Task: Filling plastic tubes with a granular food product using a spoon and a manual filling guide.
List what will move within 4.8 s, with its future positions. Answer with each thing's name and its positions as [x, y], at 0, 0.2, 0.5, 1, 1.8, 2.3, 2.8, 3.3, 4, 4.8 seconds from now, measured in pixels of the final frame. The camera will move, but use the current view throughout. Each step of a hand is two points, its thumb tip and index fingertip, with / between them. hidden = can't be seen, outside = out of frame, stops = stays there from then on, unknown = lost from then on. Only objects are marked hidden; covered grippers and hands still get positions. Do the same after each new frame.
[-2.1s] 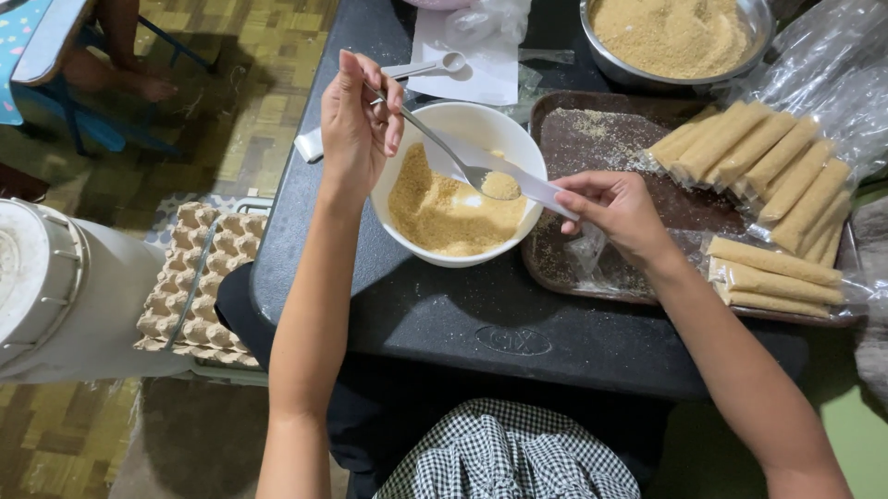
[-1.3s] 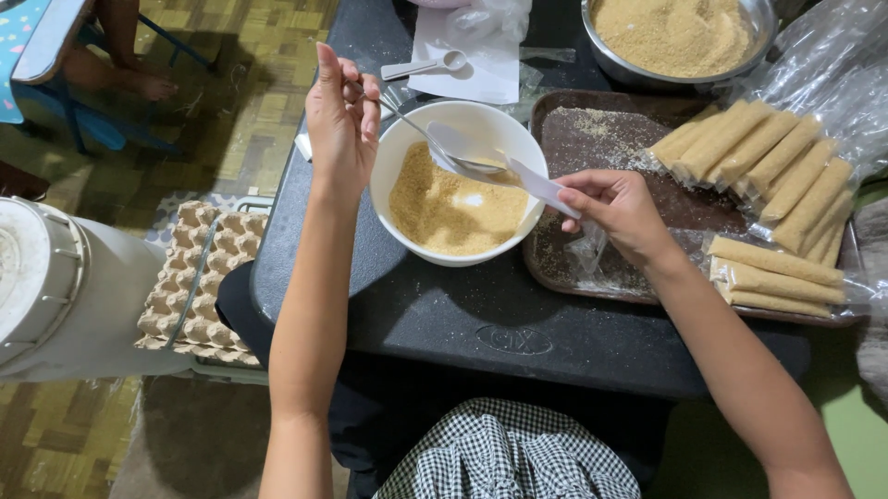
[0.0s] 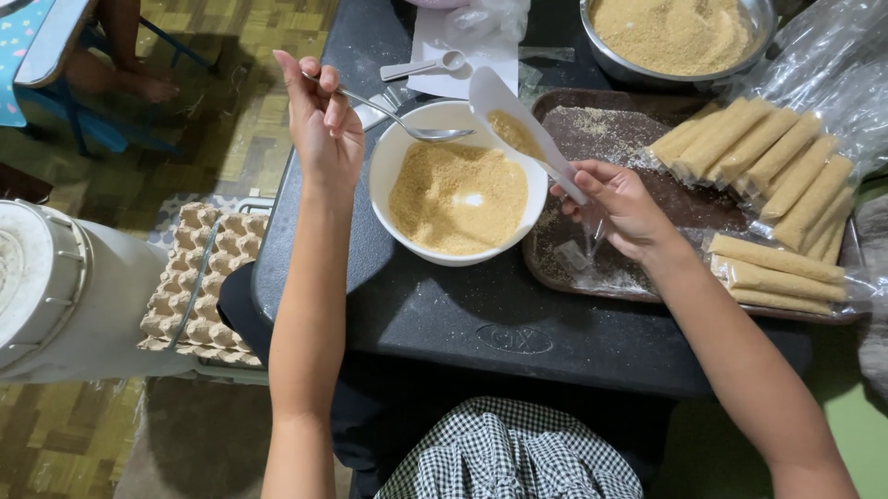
metal spoon: [397, 119] [396, 120] [395, 118] [394, 117] [403, 119] [410, 138] [386, 133] [376, 130] [417, 160] [444, 178]
white paper filling guide: [523, 132] [523, 129] [529, 122] [540, 117] [590, 91] [659, 41] [766, 22] outside outside outside
clear plastic tube: [591, 244] [592, 244] [591, 243] [589, 240] [608, 220] [636, 193] [664, 182] [729, 161] [675, 141] [701, 93]
left hand: [277, 62]/[310, 75] [278, 62]/[311, 76] [277, 63]/[311, 75] [278, 64]/[312, 75] [285, 60]/[323, 76] [350, 68]/[385, 96] [330, 73]/[372, 92] [316, 71]/[362, 91] [365, 75]/[376, 79] [615, 188]/[604, 181]
right hand: [576, 177]/[559, 170] [575, 176]/[559, 168] [579, 175]/[563, 164] [579, 172]/[564, 162] [611, 154]/[589, 151] [643, 124]/[632, 131] [722, 76]/[724, 75] [831, 2]/outside outside unknown

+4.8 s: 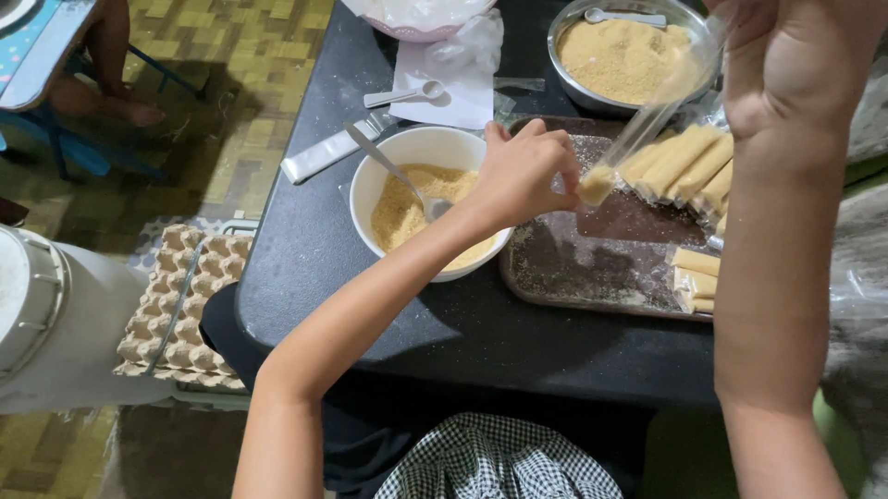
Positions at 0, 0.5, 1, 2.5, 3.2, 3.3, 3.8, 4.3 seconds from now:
metal spoon: [401, 177] [401, 177] [402, 172] [393, 161] [399, 160] [395, 158] [367, 148] [361, 141]
white paper filling guide: [665, 32] [656, 28] [490, 144] [474, 175] [470, 187] [470, 187] [467, 187] [475, 175]
clear plastic tube: [649, 118] [641, 163] [586, 228] [567, 256] [561, 259] stops
left hand: [579, 204]/[568, 197] [480, 133]/[476, 94] [369, 103]/[375, 107] [320, 80]/[343, 111] [331, 82]/[354, 115] [321, 79]/[345, 109] [277, 76]/[306, 100] [264, 78]/[299, 95]

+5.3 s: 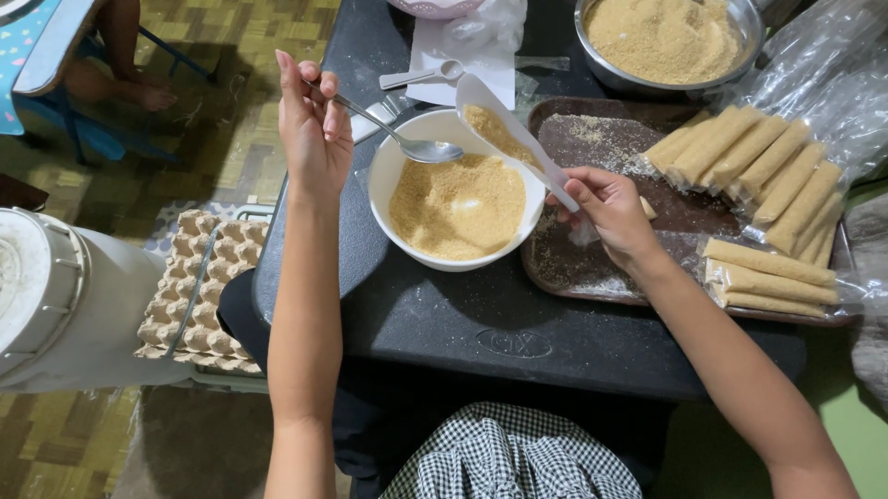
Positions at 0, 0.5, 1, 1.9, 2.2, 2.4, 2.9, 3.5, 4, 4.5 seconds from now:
white paper filling guide: [511, 139] [509, 140] [508, 143] [508, 148] [509, 149] [508, 149] [509, 148] [510, 144] [520, 139] [528, 135]

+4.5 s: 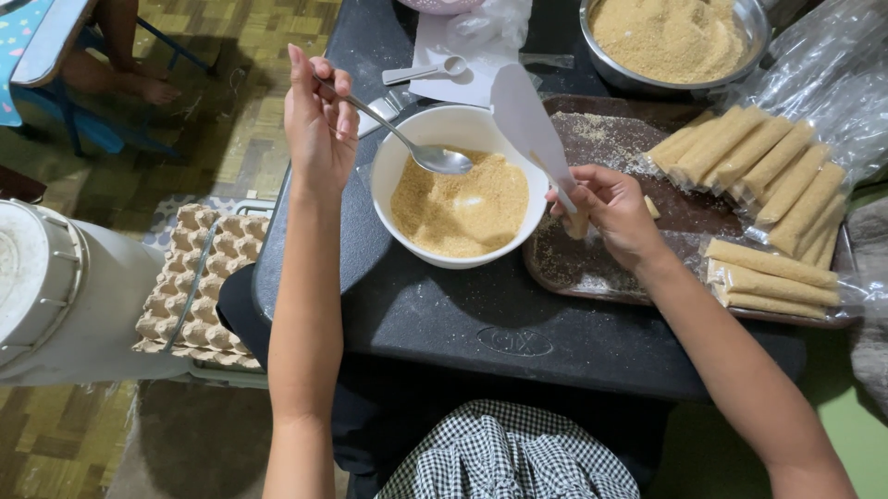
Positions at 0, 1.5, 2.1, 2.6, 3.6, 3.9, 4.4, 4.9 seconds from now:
metal spoon: [397, 133] [437, 140] [452, 157] [423, 149] [429, 142] [413, 140] [407, 137] [405, 144]
white paper filling guide: [533, 132] [848, 56] [496, 122] [496, 140] [491, 169] [489, 166] [495, 139] [514, 119]
clear plastic tube: [576, 227] [684, 193] [625, 232] [611, 239] [607, 243] stops
left hand: [294, 55]/[328, 76] [388, 82]/[418, 109] [426, 108]/[451, 135] [369, 76]/[408, 88] [342, 63]/[379, 95] [316, 59]/[354, 85] [285, 59]/[330, 82] [292, 65]/[334, 86]
right hand: [573, 191]/[555, 173] [861, 60]/[835, 37] [564, 153]/[558, 147] [551, 179]/[543, 166] [544, 191]/[533, 190] [544, 190]/[533, 189] [558, 177]/[543, 179] [563, 169]/[547, 157]

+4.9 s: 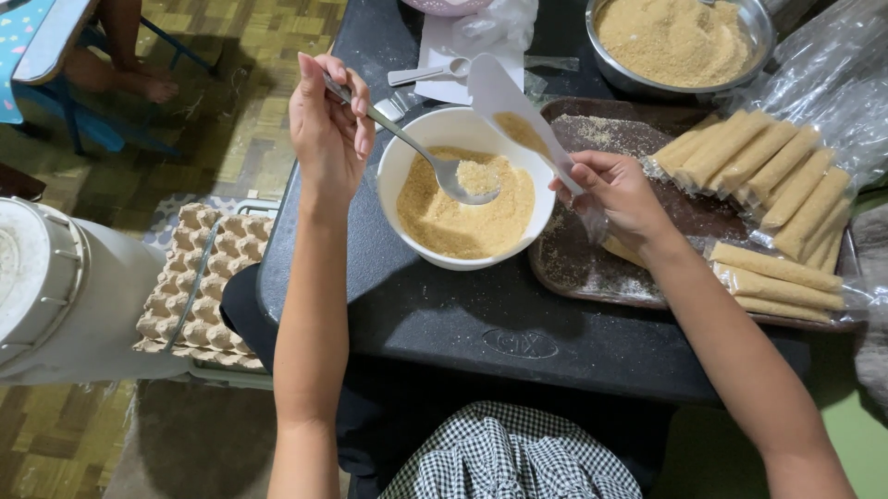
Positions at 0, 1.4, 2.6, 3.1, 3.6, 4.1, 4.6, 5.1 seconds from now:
metal spoon: [413, 144] [415, 152] [435, 139] [414, 134] [415, 136] [414, 137] [415, 135] [453, 169]
white paper filling guide: [522, 121] [524, 118] [506, 168] [526, 120] [552, 98] [661, 56] [831, 41] [588, 57]
clear plastic tube: [609, 241] [608, 239] [609, 240] [607, 240] [607, 239] [615, 221] [667, 179] [657, 221]
left hand: [302, 64]/[344, 85] [293, 70]/[336, 88] [302, 71]/[348, 89] [276, 82]/[315, 91] [277, 79]/[317, 91] [278, 74]/[320, 88] [281, 73]/[326, 87] [432, 109]/[454, 135]
right hand: [570, 171]/[553, 159] [579, 165]/[557, 161] [556, 188]/[540, 182] [575, 170]/[554, 170] [590, 164]/[565, 168] [637, 137]/[612, 143] [767, 63]/[765, 62] [650, 114]/[632, 115]

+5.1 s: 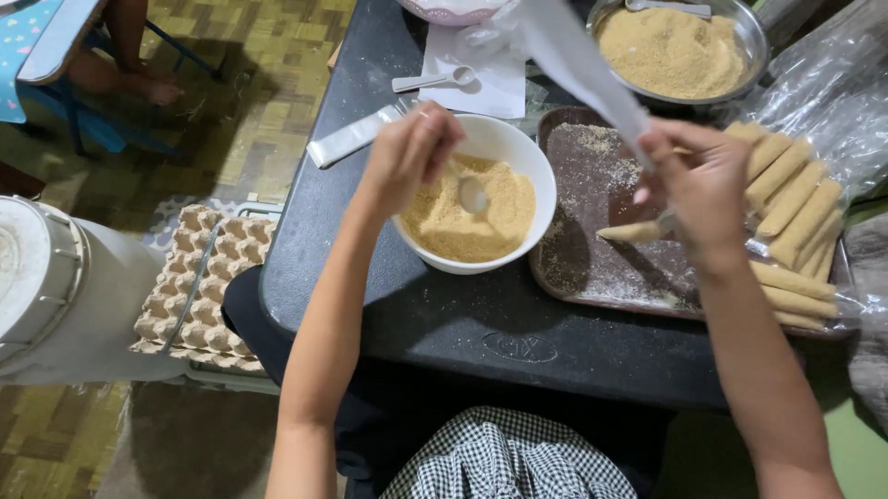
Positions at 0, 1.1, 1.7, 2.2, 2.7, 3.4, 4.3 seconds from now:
metal spoon: [457, 175] [437, 160] [433, 150] [416, 149] [417, 149] [415, 148] [428, 153]
white paper filling guide: [590, 69] [489, 175] [493, 177] [537, 109] [561, 85] [636, 58] outside
clear plastic tube: [655, 229] [578, 259] [581, 257] [571, 246] [567, 240] [572, 219] [771, 215]
left hand: [438, 116]/[458, 142] [327, 75]/[367, 102] [313, 69]/[349, 94] [289, 77]/[328, 95] [294, 76]/[332, 95] [297, 75]/[335, 96] [316, 72]/[355, 93]
right hand: [649, 125]/[631, 125] [546, 217]/[531, 203] [548, 210]/[528, 206] [585, 164]/[554, 170] [597, 162]/[563, 151] [609, 152]/[598, 143] outside

